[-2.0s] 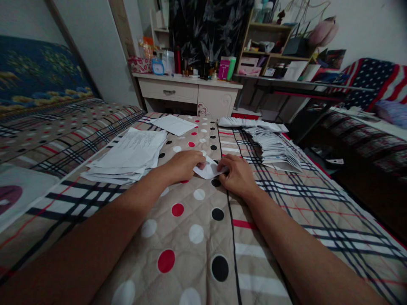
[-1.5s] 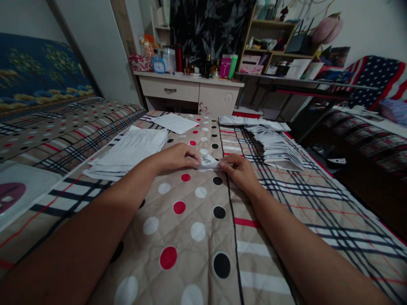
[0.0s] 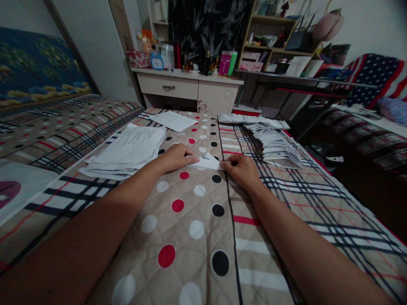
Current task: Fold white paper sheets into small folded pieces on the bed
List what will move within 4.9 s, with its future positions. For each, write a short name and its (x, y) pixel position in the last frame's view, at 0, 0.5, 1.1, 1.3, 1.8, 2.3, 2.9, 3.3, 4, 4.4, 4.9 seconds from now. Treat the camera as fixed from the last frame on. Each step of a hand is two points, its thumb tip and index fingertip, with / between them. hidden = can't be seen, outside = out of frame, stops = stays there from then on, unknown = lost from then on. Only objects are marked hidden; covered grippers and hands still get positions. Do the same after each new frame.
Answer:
white folded paper: (207, 163) (207, 162) (207, 162) (207, 162) (208, 160) (215, 144) (215, 143) (238, 147) (211, 143) (206, 142) (201, 145)
left hand: (199, 160)/(193, 164) (197, 162)/(190, 165) (197, 165)/(189, 163) (194, 165)/(188, 161) (198, 167)/(191, 161) (212, 150)/(206, 147) (204, 144)/(199, 145) (219, 149)/(214, 151) (193, 135)/(192, 145) (209, 147)/(200, 136) (206, 150)/(203, 134)
right hand: (222, 163)/(224, 167) (222, 165)/(228, 169) (221, 166)/(228, 170) (221, 167)/(227, 168) (219, 167)/(223, 165) (226, 151)/(231, 155) (228, 150)/(235, 151) (217, 152)/(221, 156) (230, 150)/(228, 161) (227, 151)/(226, 164) (217, 156)/(219, 172)

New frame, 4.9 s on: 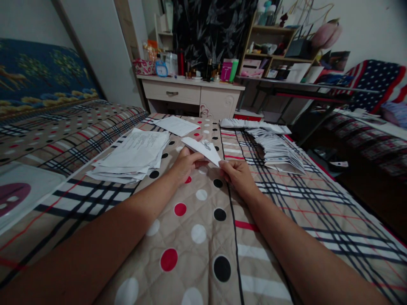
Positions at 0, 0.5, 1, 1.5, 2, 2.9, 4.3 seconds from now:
white folded paper: (203, 150) (201, 163) (216, 165) (220, 163) (219, 156) (215, 166) (212, 172)
left hand: (208, 154)/(205, 139) (207, 160)/(207, 150) (211, 160)/(215, 146) (201, 163)/(217, 169) (216, 167)/(212, 166) (212, 163)/(218, 152) (221, 164)/(215, 146)
right hand: (219, 161)/(221, 176) (210, 165)/(215, 160) (225, 164)/(226, 153) (228, 164)/(229, 155) (226, 160)/(225, 169) (220, 160)/(223, 171) (218, 160)/(221, 169)

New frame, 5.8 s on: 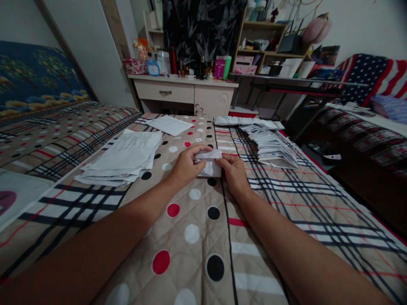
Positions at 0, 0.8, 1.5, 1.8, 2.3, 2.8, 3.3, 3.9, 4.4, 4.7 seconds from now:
white folded paper: (210, 164) (210, 168) (212, 174) (210, 172) (202, 169) stops
left hand: (205, 162)/(212, 149) (215, 163)/(216, 156) (218, 170)/(211, 172) (212, 158)/(205, 168) (201, 162)/(193, 166) (204, 183)/(197, 159) (201, 165)/(200, 159) (200, 171)/(201, 165) (194, 172)/(198, 172) (192, 172)/(198, 174)
right hand: (215, 160)/(216, 166) (215, 158)/(216, 165) (215, 156)/(220, 167) (212, 155)/(217, 170) (211, 165)/(217, 173) (207, 172)/(217, 168) (206, 172)/(213, 163) (209, 171)/(208, 166) (214, 172)/(207, 170) (215, 173)/(205, 174)

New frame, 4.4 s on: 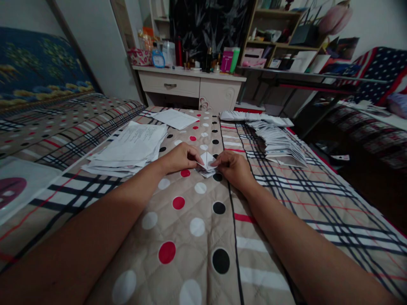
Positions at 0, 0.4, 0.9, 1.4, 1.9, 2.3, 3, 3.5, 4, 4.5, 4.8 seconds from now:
white folded paper: (207, 164) (206, 164) (206, 164) (206, 165) (206, 165) (207, 166) (210, 157) stops
left hand: (199, 166)/(203, 166) (197, 166)/(203, 169) (198, 167)/(203, 168) (197, 168)/(202, 170) (193, 167)/(203, 171) (206, 174)/(202, 168) (209, 166)/(200, 160) (215, 152)/(209, 160) (214, 150)/(209, 161) (214, 161)/(207, 164) (212, 158)/(208, 161)
right hand: (220, 167)/(212, 165) (221, 168)/(211, 169) (220, 168)/(210, 168) (217, 167)/(209, 171) (219, 171)/(210, 173) (210, 171)/(214, 166) unknown

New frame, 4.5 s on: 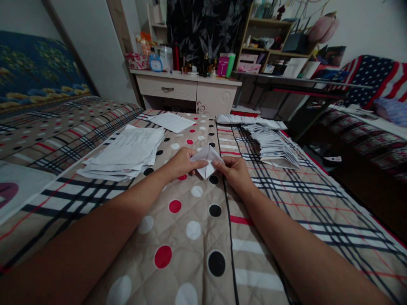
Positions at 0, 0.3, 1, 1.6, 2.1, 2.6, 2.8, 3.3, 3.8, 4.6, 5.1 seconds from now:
white folded paper: (207, 161) (209, 159) (209, 156) (212, 149) (212, 153) (210, 155) (208, 157) (206, 163) (204, 169) stops
left hand: (210, 164)/(204, 167) (208, 161)/(204, 164) (201, 146)/(197, 158) (213, 159)/(208, 156) (213, 170)/(214, 164) (196, 141)/(202, 146) (205, 150)/(204, 148) (202, 162)/(203, 157) (195, 163)/(202, 166) (196, 163)/(203, 166) (197, 165)/(201, 169)
right hand: (211, 162)/(215, 170) (214, 158)/(217, 169) (216, 158)/(221, 171) (218, 155)/(218, 164) (213, 159)/(214, 150) (216, 153)/(214, 161) (212, 155)/(212, 161) (212, 162)/(207, 157) (216, 168)/(206, 170) (216, 168)/(205, 170) (212, 170)/(206, 172)

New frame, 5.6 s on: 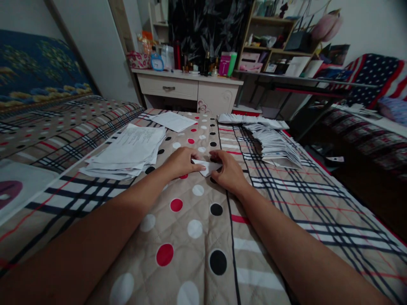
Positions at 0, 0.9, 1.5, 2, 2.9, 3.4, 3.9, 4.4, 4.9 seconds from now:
white folded paper: (207, 168) (209, 160) (208, 160) (206, 151) (214, 154) (216, 157) (219, 161) (215, 157) (210, 157)
left hand: (204, 168)/(200, 164) (210, 159)/(198, 159) (203, 150)/(199, 154) (208, 146)/(204, 152) (212, 152)/(204, 164) (212, 155)/(205, 167) (211, 167)/(224, 157) (219, 171)/(212, 167) (217, 162)/(207, 151)
right hand: (215, 171)/(209, 155) (216, 157)/(215, 157) (217, 153)/(216, 163) (212, 158)/(213, 172) (221, 151)/(212, 169) (217, 154)/(211, 165) (218, 160)/(217, 166) (216, 160)/(221, 171) (217, 153)/(216, 165)

